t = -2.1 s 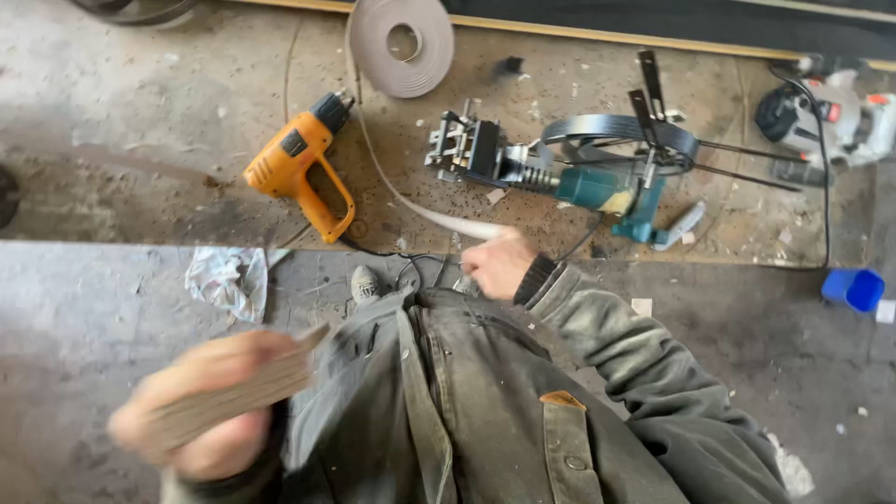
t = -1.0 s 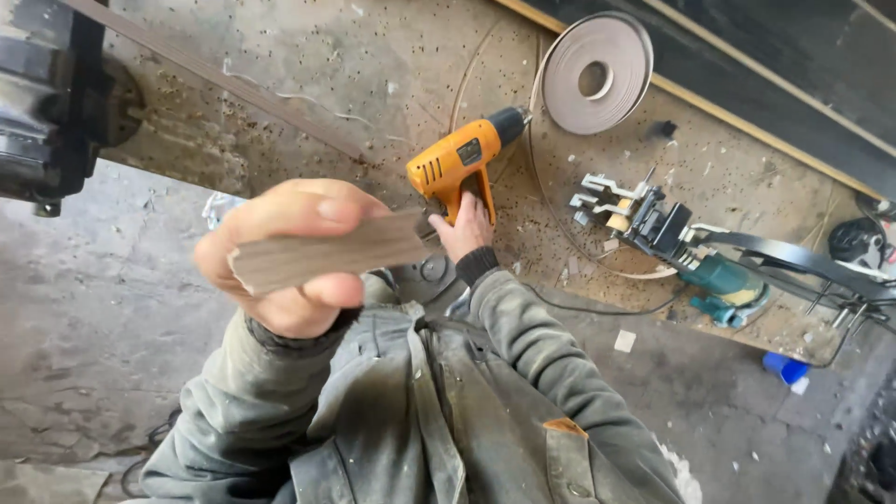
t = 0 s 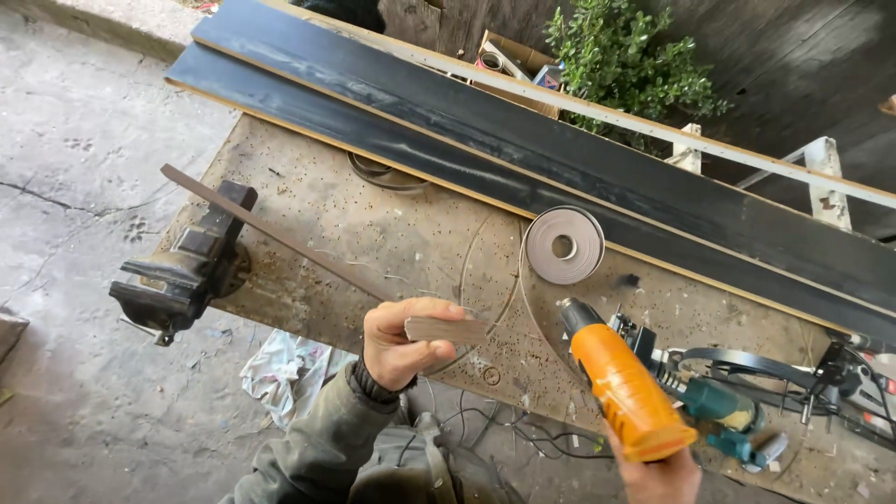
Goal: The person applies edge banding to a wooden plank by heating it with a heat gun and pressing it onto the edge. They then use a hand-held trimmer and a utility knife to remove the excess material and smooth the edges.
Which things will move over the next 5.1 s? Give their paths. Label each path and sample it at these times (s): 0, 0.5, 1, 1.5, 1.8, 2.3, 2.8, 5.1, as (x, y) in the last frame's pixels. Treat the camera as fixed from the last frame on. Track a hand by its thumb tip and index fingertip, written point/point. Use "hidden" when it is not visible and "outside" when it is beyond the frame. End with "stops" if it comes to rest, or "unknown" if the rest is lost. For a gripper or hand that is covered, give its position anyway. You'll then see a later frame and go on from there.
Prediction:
wooden plank with edge banding: (442, 332) (428, 296) (426, 305) (425, 309) (425, 308) (426, 311) (425, 311) (451, 318)
orange heat gun: (623, 385) (620, 410) (607, 382) (603, 380) (601, 376) (628, 398) (625, 399) hidden
left hand: (448, 344)/(453, 311) (432, 302)/(439, 271) (414, 310)/(423, 285) (418, 312)/(430, 287) (416, 309)/(428, 286) (420, 309)/(431, 289) (419, 308)/(431, 289) (457, 338)/(470, 301)
right hand: (611, 427)/(642, 400) (622, 458)/(632, 444) (576, 412)/(580, 413) (593, 424)/(580, 413) (577, 411)/(591, 401) (600, 420)/(595, 426) (613, 430)/(589, 425) unknown

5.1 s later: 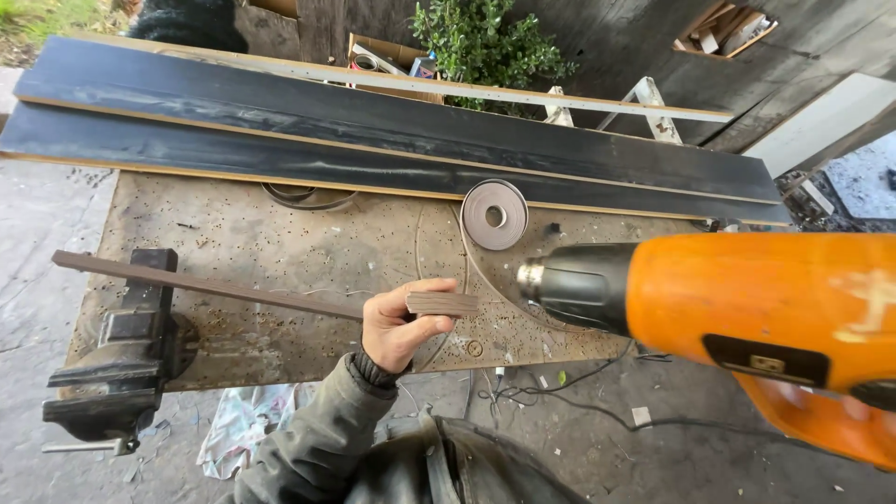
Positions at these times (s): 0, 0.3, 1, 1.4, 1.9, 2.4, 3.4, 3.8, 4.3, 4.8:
wooden plank with edge banding: (440, 305) (447, 313) (449, 328) stops
orange heat gun: hidden (715, 274) (662, 254) (665, 256) (661, 259) (644, 259) (668, 258) (625, 254) (674, 259) (672, 263)
left hand: (450, 322)/(452, 285) (459, 336)/(460, 303) (467, 350)/(463, 329) (465, 351)/(463, 330) (466, 353)/(465, 331) (465, 356)/(463, 335) (461, 356)/(455, 342) stops

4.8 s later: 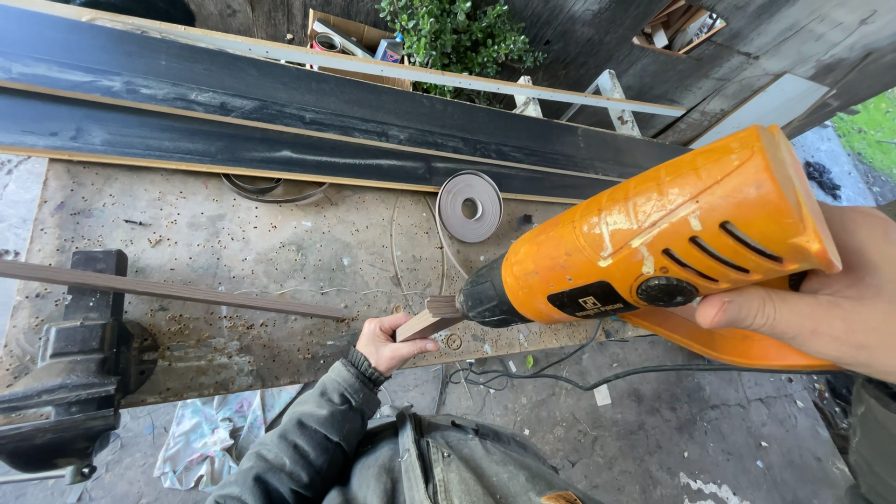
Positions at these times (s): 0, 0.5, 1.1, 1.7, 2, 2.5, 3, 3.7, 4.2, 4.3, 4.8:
wooden plank with edge banding: (420, 325) (419, 326) (420, 321) (417, 327) (420, 323) (418, 330) (413, 371) (426, 421) stops
orange heat gun: (651, 249) (629, 251) (646, 243) (624, 245) (663, 193) (456, 271) (414, 290) stops
left hand: (433, 348)/(425, 334) (434, 347)/(428, 333) (431, 346)/(425, 332) (433, 347)/(427, 332) (432, 346)/(426, 331) (437, 359)/(431, 347) (430, 390)/(414, 379) (445, 435)/(399, 442) (442, 427)/(392, 439) stops
right hand: (709, 315)/(702, 249) (690, 322)/(676, 251) (704, 307)/(701, 240) (683, 313)/(675, 241) (737, 236)/(690, 221) (481, 326)/(478, 293) (438, 324)/(431, 303) (523, 274)/(464, 262) (574, 276)/(504, 242) (578, 286)/(507, 246) (568, 314)/(506, 253)

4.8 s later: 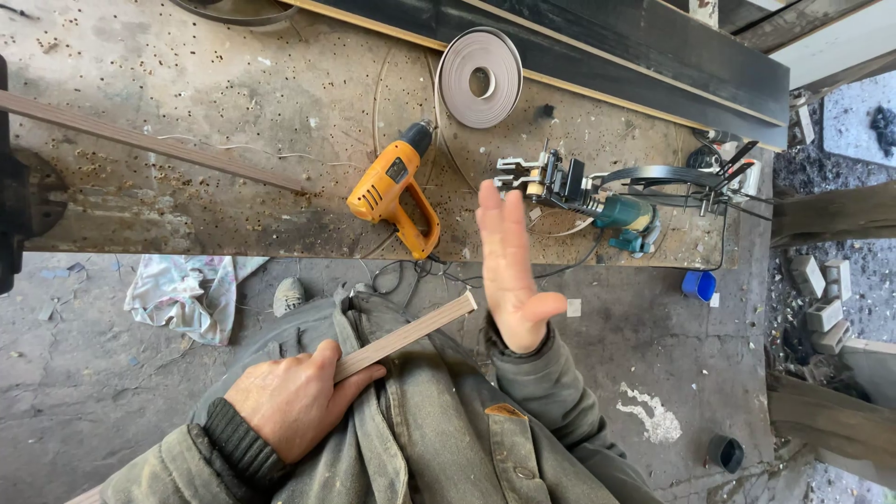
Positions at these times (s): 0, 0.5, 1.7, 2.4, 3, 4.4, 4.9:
left hand: (376, 377)/(320, 376) (375, 379)/(321, 379) (374, 380)/(324, 379) (372, 384)/(331, 375) (371, 384)/(341, 357) (388, 383)/(350, 357) (389, 380)/(352, 359)
right hand: (561, 309)/(505, 195) (556, 303)/(495, 203) (542, 309)/(476, 215) (526, 248)/(463, 181) (517, 245)/(469, 195) (582, 261)/(513, 204) (568, 278)/(504, 211)

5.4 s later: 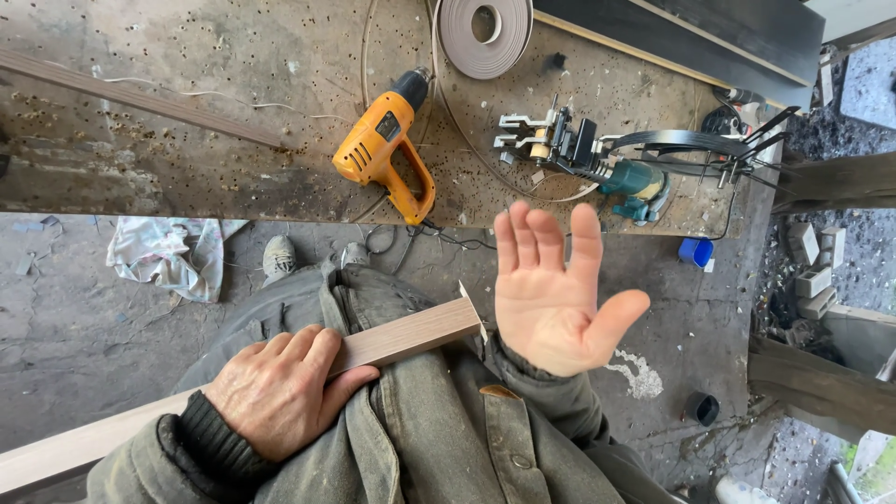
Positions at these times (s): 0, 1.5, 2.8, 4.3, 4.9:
left hand: (369, 377)/(331, 352) (368, 378)/(331, 355) (368, 374)/(334, 356) (353, 379)/(326, 354) (318, 364)/(296, 367)
right hand: (638, 295)/(561, 211) (576, 266)/(508, 195) (590, 285)/(517, 213) (617, 314)/(550, 228) (578, 343)/(511, 245)

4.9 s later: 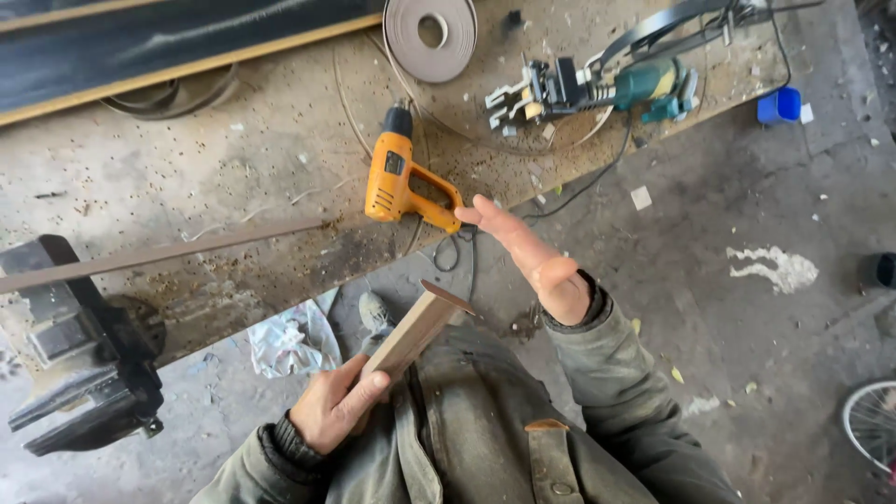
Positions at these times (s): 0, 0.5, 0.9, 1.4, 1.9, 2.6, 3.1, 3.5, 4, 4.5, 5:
wooden plank with edge banding: (389, 360) (466, 366) (514, 371) (509, 342) (501, 314) (545, 283) (607, 256) (611, 274) (595, 308) (580, 319) (575, 316)
teal hand-held edge trimmer: (668, 105) (668, 105) (668, 105) (668, 105) (668, 105) (668, 105) (669, 89) (868, 111) outside outside outside
left hand: (382, 380)/(375, 387) (460, 363)/(456, 408) (511, 368)/(511, 409) (505, 342)/(500, 384) (494, 308)/(488, 353) (531, 276)/(547, 301) (618, 262)/(598, 271) (638, 273)/(605, 264) (645, 309)/(601, 280) (644, 309)/(599, 278) (643, 307)/(592, 277)
right hand: (570, 269)/(481, 204) (648, 287)/(527, 227) (710, 349)/(598, 282) (700, 328)/(604, 263) (688, 303)/(597, 248) (639, 117)/(622, 128) (628, 106)/(616, 109) (748, 126)/(709, 122) (756, 164)/(687, 146) (724, 197)/(656, 182) (712, 205)/(647, 194)

